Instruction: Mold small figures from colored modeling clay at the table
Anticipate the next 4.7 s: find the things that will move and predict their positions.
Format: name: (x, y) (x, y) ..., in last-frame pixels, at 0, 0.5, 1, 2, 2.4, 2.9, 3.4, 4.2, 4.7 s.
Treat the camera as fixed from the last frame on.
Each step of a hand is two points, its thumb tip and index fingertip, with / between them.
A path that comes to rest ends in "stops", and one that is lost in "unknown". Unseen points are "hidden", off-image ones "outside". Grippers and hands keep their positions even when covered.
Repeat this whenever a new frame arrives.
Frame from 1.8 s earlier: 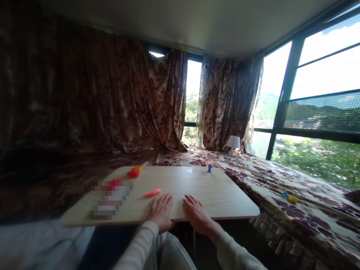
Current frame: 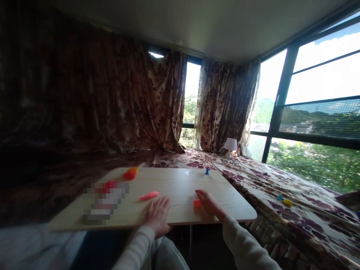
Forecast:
right hand: (198, 192)/(195, 190) (180, 194)/(179, 193) (183, 189)/(180, 190) (184, 193)/(182, 193) (184, 207)/(181, 197) (195, 202)/(192, 197) (178, 194)/(179, 191) (180, 193)/(179, 190) (177, 207)/(175, 199)

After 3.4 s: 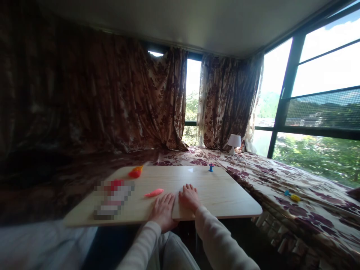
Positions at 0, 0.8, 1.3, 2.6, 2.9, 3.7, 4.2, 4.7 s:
pink-orange clay roll: (155, 193) (155, 193) (155, 193) (157, 195) (158, 199) (165, 191) (170, 193) (173, 194)
left hand: (178, 221)/(176, 197) (178, 222)/(176, 197) (179, 223)/(177, 197) (158, 184)/(161, 186) (161, 186)/(162, 191) (165, 186)/(165, 183) (169, 192)/(165, 189) (174, 190)/(176, 185)
right hand: (182, 192)/(184, 189) (185, 191)/(184, 188) (182, 204)/(180, 197) (185, 191)/(183, 187) (185, 191)/(184, 187) (176, 197)/(174, 195) (177, 193)/(175, 194) (173, 198)/(171, 200)

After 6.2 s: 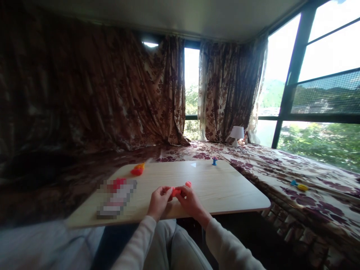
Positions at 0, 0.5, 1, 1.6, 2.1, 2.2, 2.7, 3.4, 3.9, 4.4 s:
pink-orange clay roll: (175, 192) (200, 192) hidden hidden hidden hidden hidden hidden hidden (200, 197)
left hand: (173, 187)/(171, 188) (171, 197)/(171, 192) (181, 221)/(179, 194) stops
right hand: (177, 194)/(173, 191) (200, 194)/(195, 190) (195, 188)/(194, 186) (196, 193)/(196, 186) (197, 201)/(197, 191) (196, 202)/(196, 192) (195, 190)/(195, 183) (195, 188)/(194, 184) (193, 202)/(196, 188) (200, 194)/(197, 185)

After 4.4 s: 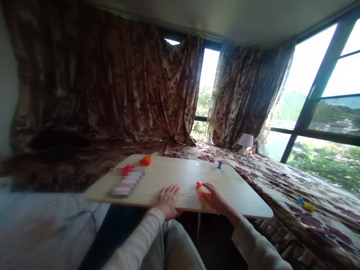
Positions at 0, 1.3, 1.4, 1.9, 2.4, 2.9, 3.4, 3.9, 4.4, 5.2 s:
pink-orange clay roll: (203, 195) (198, 191) (196, 191) hidden hidden hidden hidden hidden (203, 201) (200, 190)
left hand: (182, 211)/(182, 188) (162, 178)/(163, 172) (169, 183)/(171, 179) (175, 189)/(173, 183) stops
right hand: (203, 193)/(201, 184) (200, 189)/(197, 195) (198, 188)/(193, 190) (194, 201)/(194, 192) (191, 192)/(193, 184) (189, 184)/(192, 179) (194, 214)/(195, 199) (187, 182)/(191, 178) (208, 205)/(199, 191) (199, 187)/(198, 186)

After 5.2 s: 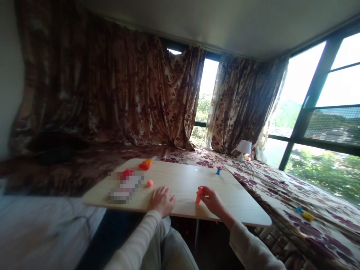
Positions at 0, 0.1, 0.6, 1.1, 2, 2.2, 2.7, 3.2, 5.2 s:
right hand: (199, 192)/(197, 191) (198, 193)/(196, 192) (197, 197)/(196, 193) (202, 197)/(199, 186) (202, 200)/(198, 196) (201, 200)/(197, 199) (201, 199)/(197, 197) (202, 197)/(200, 196) (191, 200)/(193, 192)

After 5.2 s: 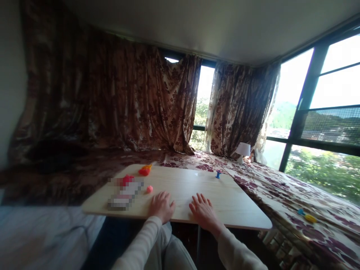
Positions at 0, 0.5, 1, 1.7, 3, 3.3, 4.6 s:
pink-orange clay roll: hidden hidden hidden (198, 219) hidden hidden (196, 202)
right hand: (191, 205)/(193, 197) (189, 207)/(191, 198) (186, 199)/(191, 192) (192, 224)/(197, 208) (190, 214)/(193, 201) (185, 197)/(189, 191) (194, 190)/(190, 189)

